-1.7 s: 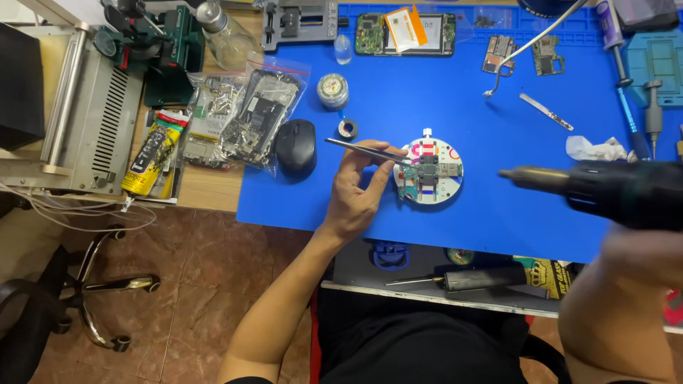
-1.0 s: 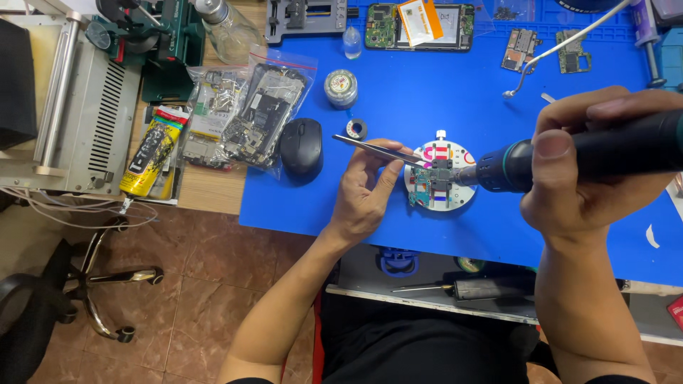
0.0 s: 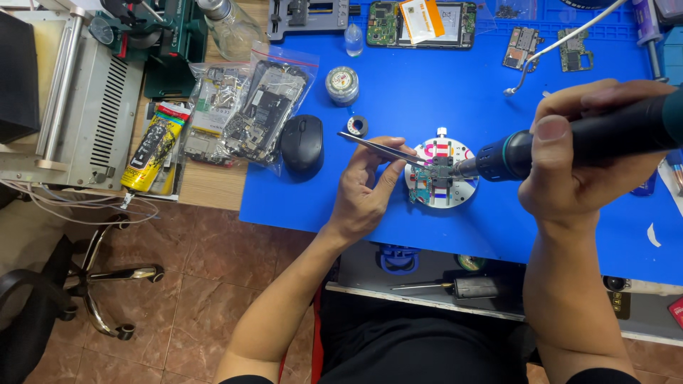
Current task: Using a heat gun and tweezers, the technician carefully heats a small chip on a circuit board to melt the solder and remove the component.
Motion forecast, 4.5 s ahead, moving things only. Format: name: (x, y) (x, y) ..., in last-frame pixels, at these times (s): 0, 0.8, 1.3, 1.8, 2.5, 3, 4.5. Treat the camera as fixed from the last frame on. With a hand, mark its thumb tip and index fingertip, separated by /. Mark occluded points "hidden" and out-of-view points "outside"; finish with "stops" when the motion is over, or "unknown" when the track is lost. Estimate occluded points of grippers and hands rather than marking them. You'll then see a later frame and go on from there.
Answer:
black and teal heat gun: (592, 137) (593, 142) (568, 146) (559, 148) (563, 144) (559, 146) (578, 142)
right hand: (548, 119)/(596, 100) (556, 116)/(618, 94) (526, 123)/(571, 104) (517, 128)/(559, 111) (522, 123)/(566, 105) (518, 125)/(561, 106) (519, 129)/(578, 97)

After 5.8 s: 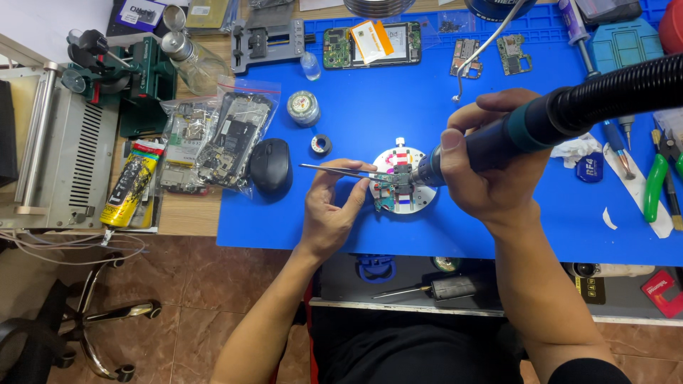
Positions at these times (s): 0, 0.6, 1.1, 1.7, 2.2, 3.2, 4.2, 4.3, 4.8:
black and teal heat gun: (493, 143) (493, 145) (492, 144) (507, 142) (513, 137) (514, 147) stops
right hand: (449, 134)/(488, 104) (448, 135)/(491, 105) (449, 133)/(489, 103) (461, 132)/(502, 101) (468, 127)/(511, 96) (466, 137)/(511, 100) (464, 137)/(507, 106) (465, 135)/(511, 106) (462, 134)/(500, 105)

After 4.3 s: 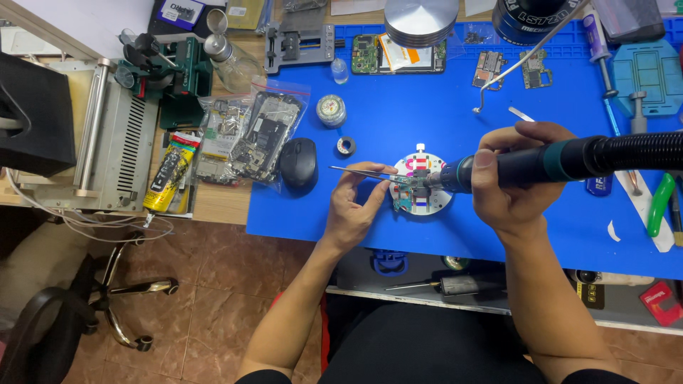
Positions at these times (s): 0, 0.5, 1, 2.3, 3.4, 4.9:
black and teal heat gun: (521, 166) (522, 169) (520, 171) (527, 172) (518, 171) (539, 168)

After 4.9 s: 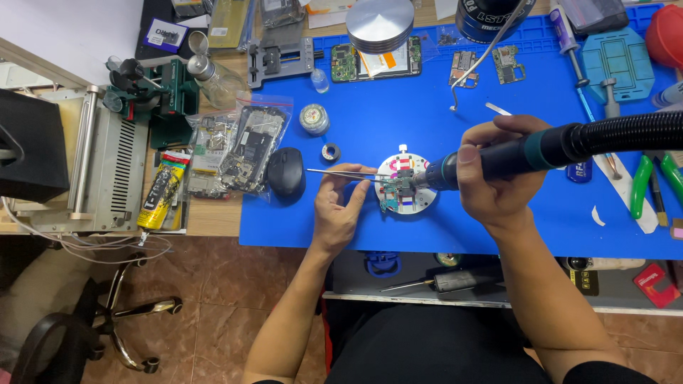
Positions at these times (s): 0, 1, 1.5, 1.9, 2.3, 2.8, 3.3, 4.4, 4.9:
right hand: (462, 144)/(499, 119) (459, 151)/(492, 126) (455, 145)/(490, 122) (468, 147)/(506, 122) (467, 149)/(505, 123) (467, 148)/(505, 122) (465, 149)/(506, 124) (461, 153)/(498, 127) (455, 151)/(488, 128)

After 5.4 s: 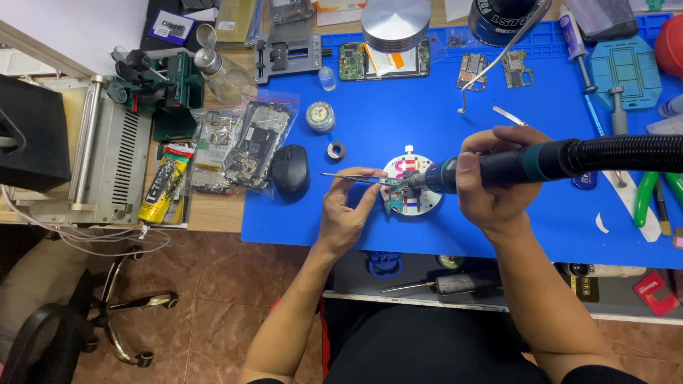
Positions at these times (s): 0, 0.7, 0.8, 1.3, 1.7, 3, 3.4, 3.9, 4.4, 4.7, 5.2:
black and teal heat gun: (505, 167) (517, 167) (514, 167) (519, 166) (517, 166) (508, 167) (511, 168) (508, 167) (512, 165) stops
right hand: (465, 157)/(503, 134) (477, 155)/(516, 132) (473, 157)/(513, 133) (477, 153)/(515, 131) (477, 153)/(516, 131) (468, 156)/(506, 133) (469, 157)/(506, 135) (468, 157)/(505, 135) (471, 155)/(508, 132) (477, 152)/(516, 130) (477, 154)/(516, 131)

